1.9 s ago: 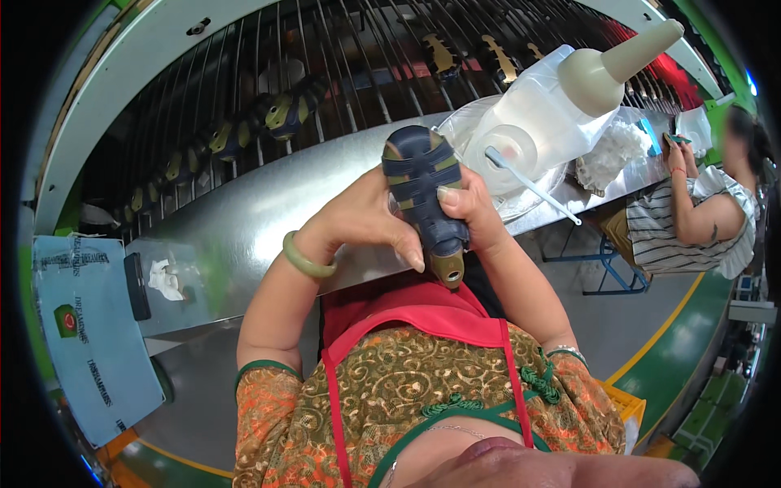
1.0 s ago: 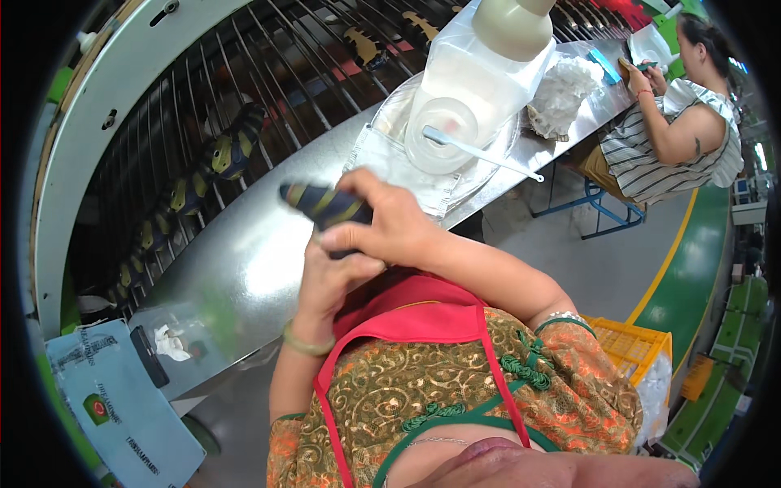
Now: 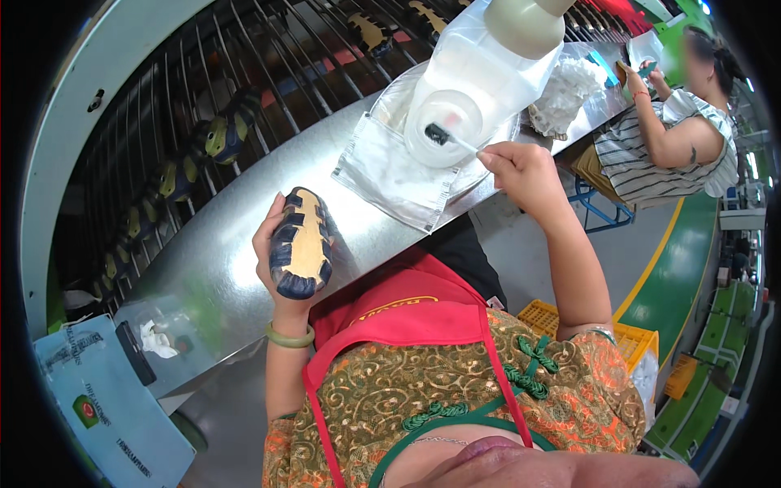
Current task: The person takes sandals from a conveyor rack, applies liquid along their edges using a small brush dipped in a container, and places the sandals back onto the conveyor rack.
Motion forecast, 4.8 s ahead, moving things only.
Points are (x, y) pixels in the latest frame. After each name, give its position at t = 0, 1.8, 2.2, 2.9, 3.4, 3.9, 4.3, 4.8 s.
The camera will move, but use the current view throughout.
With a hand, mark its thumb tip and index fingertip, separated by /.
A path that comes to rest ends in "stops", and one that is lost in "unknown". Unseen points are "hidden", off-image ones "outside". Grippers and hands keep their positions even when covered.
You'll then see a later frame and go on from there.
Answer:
navy and olive sandal: (300, 242) (367, 227) (337, 196) (357, 195) (359, 211) (339, 212) (331, 211) (333, 224)
pale blue toothbrush: (472, 149) (400, 159) (397, 202) (408, 193) (408, 178) (391, 167) (376, 197) (378, 177)
left hand: (331, 242)/(286, 213) (378, 205)/(335, 195) (344, 182)/(307, 165) (366, 211)/(340, 162) (367, 271)/(371, 186) (304, 220)/(336, 171) (320, 217)/(308, 162) (318, 227)/(323, 174)
right hand: (485, 156)/(487, 151) (408, 177)/(402, 167) (408, 216)/(400, 202) (412, 207)/(406, 191) (411, 192)/(406, 177) (399, 187)/(398, 177) (387, 213)/(381, 206) (388, 190)/(389, 177)

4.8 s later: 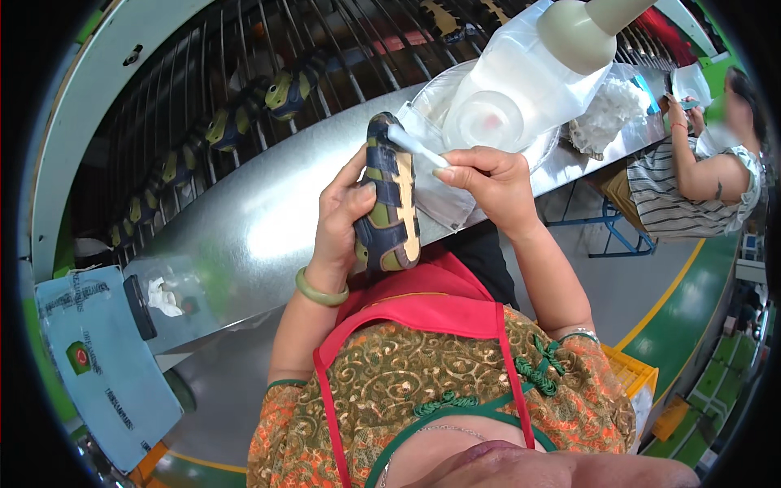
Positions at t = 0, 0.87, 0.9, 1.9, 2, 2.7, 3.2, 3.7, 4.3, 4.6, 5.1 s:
navy and olive sandal: (388, 195) (378, 193) (377, 194) (377, 204) (380, 203) (366, 189) (369, 186) (364, 187) (341, 93) (374, 28) (406, 23)
pale blue toothbrush: (436, 159) (436, 207) (435, 207) (456, 155) (453, 154) (452, 192) (443, 195) (446, 200) (467, 189) (490, 191) (500, 185)
left hand: (376, 193)/(383, 147) (357, 156)/(391, 157) (359, 157)/(393, 159) (389, 186)/(369, 160) (392, 183)/(373, 163) (379, 166)/(348, 144) (375, 166)/(357, 141) (378, 178)/(357, 144) (373, 112)/(363, 91) (414, 36)/(386, 26) (427, 39)/(403, 20)
right hand: (445, 172)/(446, 160) (445, 218)/(443, 204) (445, 216)/(443, 203) (464, 170)/(459, 158) (457, 168)/(453, 156) (458, 203)/(454, 191) (451, 206)/(445, 192) (452, 211)/(447, 197) (468, 201)/(462, 189) (487, 201)/(483, 188) (499, 199)/(496, 184)

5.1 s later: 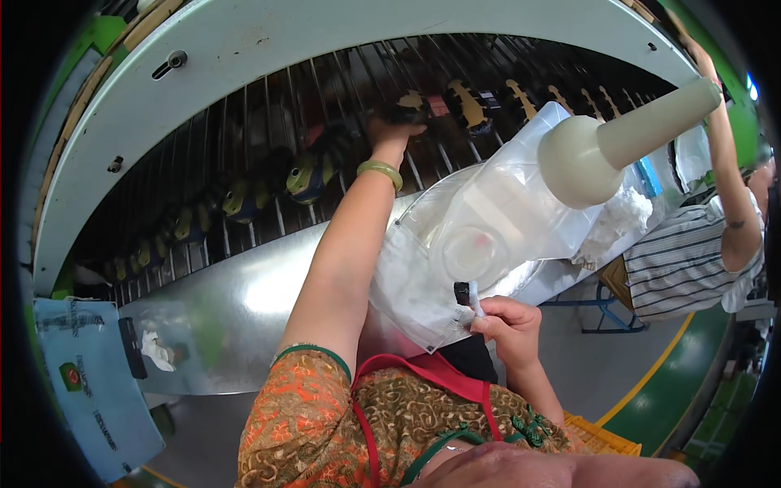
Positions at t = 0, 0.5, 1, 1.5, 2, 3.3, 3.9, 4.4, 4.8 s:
navy and olive sandal: (404, 110) (418, 113) (420, 143) stops
navy and olive sandal: (316, 168) (316, 168) (316, 168) (305, 150) (252, 289) (333, 331) (341, 342) (349, 360) (340, 330)
pale blue toothbrush: (477, 309) (483, 306) (494, 303) (498, 284) (495, 275) (431, 309) (391, 327) (395, 279) (400, 325)
left hand: (424, 127)/(403, 102) (433, 137)/(408, 111) (380, 173)/(374, 141) (318, 146)/(307, 110) (276, 323)/(270, 266) (350, 313)/(303, 304) (339, 315)/(315, 318) (361, 338)/(327, 336) (343, 311)/(316, 300)
right hand: (474, 322)/(473, 307) (480, 322)/(480, 306) (492, 314)/(492, 300) (508, 298)/(515, 293) (501, 289)/(510, 293) (444, 330)/(432, 323) (403, 347)/(396, 334) (405, 301)/(404, 287) (412, 342)/(408, 328)

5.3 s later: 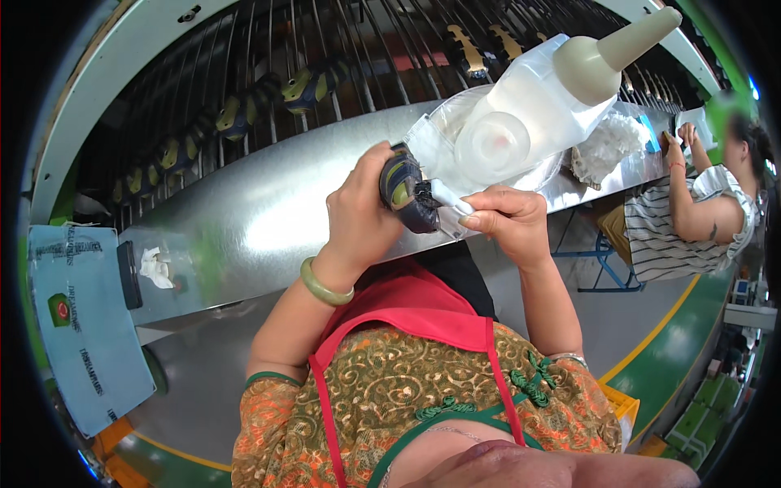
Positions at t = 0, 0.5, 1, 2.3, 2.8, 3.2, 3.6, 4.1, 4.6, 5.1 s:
navy and olive sandal: (409, 189) (413, 193) (408, 203) (391, 197) (376, 196) (372, 205) (368, 205) (383, 195) (396, 197) (350, 180)
pale blue toothbrush: (461, 206) (456, 177) (451, 191) (433, 169) (434, 214) (435, 224) (436, 223) (442, 208) (449, 187) (484, 169)
left hand: (408, 188)/(394, 151) (421, 253)/(424, 180) (380, 209)/(411, 178) (381, 197)/(384, 158) (359, 171)/(381, 155) (360, 171)/(389, 169) (356, 171)/(391, 170) (375, 192)/(376, 151) (390, 210)/(386, 153) (402, 219)/(371, 151)
right hand: (465, 221)/(462, 206) (456, 193)/(454, 178) (457, 204)/(456, 191) (442, 179)/(441, 171) (440, 228)/(437, 217) (441, 234)/(438, 220) (446, 225)/(443, 210) (448, 220)/(442, 211) (457, 200)/(453, 192) (487, 190)/(480, 178)

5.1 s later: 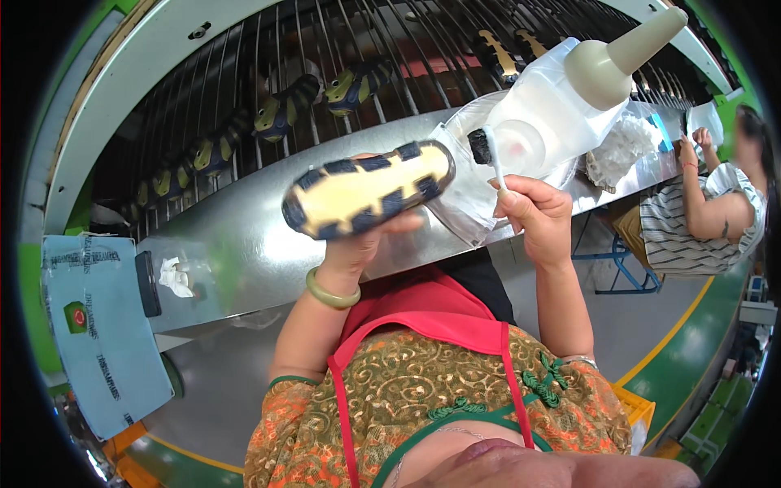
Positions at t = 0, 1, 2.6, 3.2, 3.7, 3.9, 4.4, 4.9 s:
navy and olive sandal: (369, 189) (389, 193) (438, 38) (447, 40) (466, 49) stops
navy and olive sandal: (356, 85) (356, 85) (356, 85) (356, 85) (373, 77) (331, 75) (290, 177) (388, 181)
pale blue toothbrush: (499, 174) (465, 205) (501, 206) (515, 204) (528, 176) (527, 181) stops
left hand: (418, 225)/(387, 158) (399, 177)/(385, 150) (444, 76)/(434, 63) (452, 80)/(440, 69) (371, 93)/(363, 57) (326, 79)/(312, 50) (328, 205)/(307, 151) (427, 190)/(384, 141)
right hand: (502, 196)/(494, 183) (471, 218)/(468, 206) (499, 210)/(497, 200) (517, 215)/(515, 205) (539, 189)/(545, 189) (537, 196)/(546, 200) (535, 190)/(537, 188) (529, 191)/(532, 185)

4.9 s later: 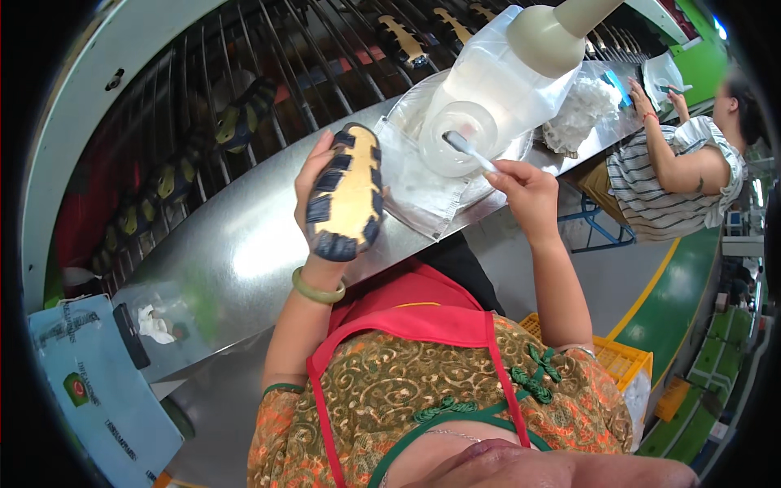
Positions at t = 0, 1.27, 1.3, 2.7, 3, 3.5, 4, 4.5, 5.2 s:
navy and olive sandal: (345, 192) (375, 174) (376, 173) (365, 186) (366, 191) (362, 196) (352, 199) (348, 205) (351, 206)
pale blue toothbrush: (486, 163) (432, 189) (434, 191) (419, 180) (416, 180) (415, 181) (415, 214) (406, 226) (418, 160)
left hand: (387, 191)/(335, 149) (380, 167)/(357, 136) (378, 166)/(356, 134) (344, 191)/(357, 139) (361, 196)/(354, 142) (348, 186)/(364, 152) (336, 168)/(367, 161) (334, 173)/(367, 165) (362, 181)/(338, 155)
right hand: (493, 172)/(495, 164) (443, 201)/(440, 187) (445, 205)/(441, 191) (429, 196)/(423, 188) (428, 197)/(419, 192) (423, 192)/(421, 179) (423, 229)/(421, 212) (417, 219)/(413, 207) (426, 173)/(420, 162)

